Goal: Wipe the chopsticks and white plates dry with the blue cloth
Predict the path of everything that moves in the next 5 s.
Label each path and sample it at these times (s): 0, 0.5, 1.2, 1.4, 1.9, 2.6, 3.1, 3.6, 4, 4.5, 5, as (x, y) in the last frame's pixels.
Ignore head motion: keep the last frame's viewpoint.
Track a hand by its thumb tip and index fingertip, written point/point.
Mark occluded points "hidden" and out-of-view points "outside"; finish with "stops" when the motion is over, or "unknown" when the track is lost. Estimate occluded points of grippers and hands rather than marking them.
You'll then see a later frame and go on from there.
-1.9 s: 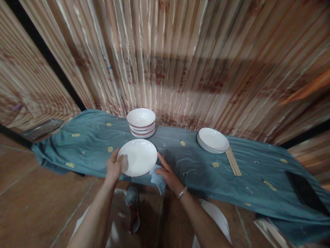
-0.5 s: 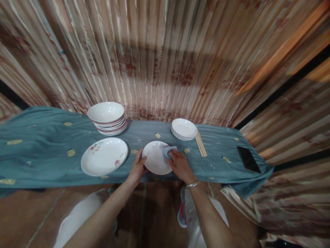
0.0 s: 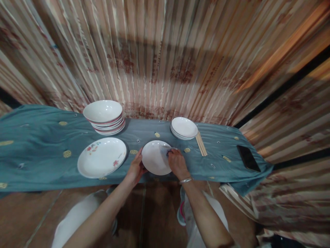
blue cloth: (169, 153) (159, 145) (144, 148) (141, 153) (145, 165) (163, 170) (173, 154) (168, 150) (164, 147) (160, 144) (155, 142)
right hand: (170, 155)/(168, 157) (161, 150)/(159, 145) (148, 156)/(143, 150) (148, 159)/(141, 156) (150, 167)/(147, 170) (161, 166)/(164, 174) (175, 159)/(172, 158) unknown

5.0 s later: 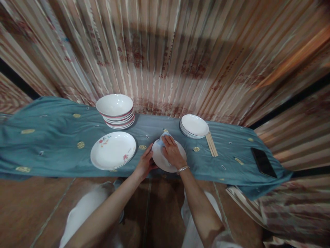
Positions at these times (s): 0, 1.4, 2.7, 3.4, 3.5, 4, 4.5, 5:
blue cloth: (164, 138) (151, 155) (167, 175) (178, 175) (179, 175) (184, 168) (181, 156) (176, 150)
left hand: (154, 151)/(153, 144) (148, 147)/(155, 145) (154, 151)/(153, 144) stops
right hand: (164, 147)/(162, 137) (157, 162)/(148, 156) (171, 178)/(165, 179) (179, 171)/(176, 177) (179, 171)/(176, 176) (185, 165)/(182, 171) (182, 156)/(181, 160) (177, 151)/(173, 152)

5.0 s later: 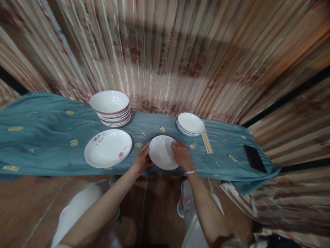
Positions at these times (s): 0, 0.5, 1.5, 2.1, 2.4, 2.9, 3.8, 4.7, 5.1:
blue cloth: (172, 147) (165, 146) (153, 153) (160, 162) (167, 165) (172, 163) (172, 153) (161, 148) (156, 153)
right hand: (174, 148)/(170, 150) (165, 147)/(161, 144) (156, 155)/(149, 151) (165, 165)/(154, 164) (171, 167)/(162, 168) (176, 164)/(169, 165) (176, 154)/(170, 152) (163, 151)/(157, 145) (159, 155)/(152, 149)

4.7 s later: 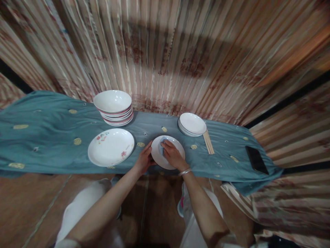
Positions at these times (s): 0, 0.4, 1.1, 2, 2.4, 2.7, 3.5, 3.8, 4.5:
blue cloth: (162, 147) (158, 152) (161, 160) (170, 160) (171, 156) (170, 153) (163, 147) (160, 147) (155, 150)
right hand: (165, 150)/(159, 144) (161, 154)/(154, 149) (167, 164)/(156, 160) (177, 164)/(167, 162) (177, 159)/(169, 155) (174, 156)/(167, 151) (166, 150)/(161, 143) (162, 149)/(158, 141) (157, 154)/(151, 146)

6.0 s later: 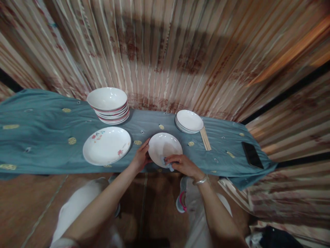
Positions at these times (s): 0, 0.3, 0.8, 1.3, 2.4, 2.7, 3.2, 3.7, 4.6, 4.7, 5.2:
small white plate: (165, 150) (165, 150) (164, 150) (163, 150) (164, 150) (165, 147) (164, 143) (164, 148) stops
blue cloth: (169, 164) (171, 160) (173, 151) (171, 146) (175, 142) (182, 139) (185, 138) (170, 137) (148, 140) (149, 140) (157, 130)
left hand: (151, 145)/(150, 139) (150, 144)/(150, 139) (151, 144)/(150, 138) (151, 146)/(151, 140) (161, 164)/(168, 163) (164, 162)/(170, 162) (161, 150)/(161, 147) (158, 148)/(157, 140) (155, 154)/(154, 144) stops
right hand: (173, 167)/(165, 166) (176, 163)/(169, 163) (177, 153)/(171, 151) (175, 149)/(169, 146) (177, 144)/(174, 140) (184, 138)/(181, 136) (188, 137)/(187, 135) (174, 138)/(172, 133) (151, 149)/(144, 143) (150, 147)/(144, 142) (157, 132)/(152, 130)

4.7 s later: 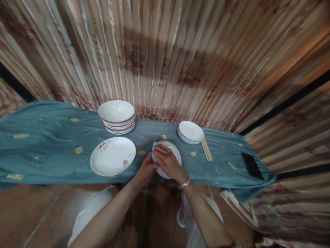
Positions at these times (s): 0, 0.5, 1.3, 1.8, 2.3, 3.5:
blue cloth: (155, 151) (162, 141) (176, 152) (177, 157) (175, 165) (160, 165)
left hand: (162, 165)/(160, 153) (163, 163)/(160, 153) (163, 163)/(160, 153) (163, 162)/(159, 154) (162, 163)/(159, 154) (154, 153)/(158, 151)
right hand: (156, 157)/(150, 152) (162, 143)/(157, 141) (179, 148)/(175, 146) (179, 160)/(179, 153) (174, 172)/(179, 162) (160, 182)/(156, 168)

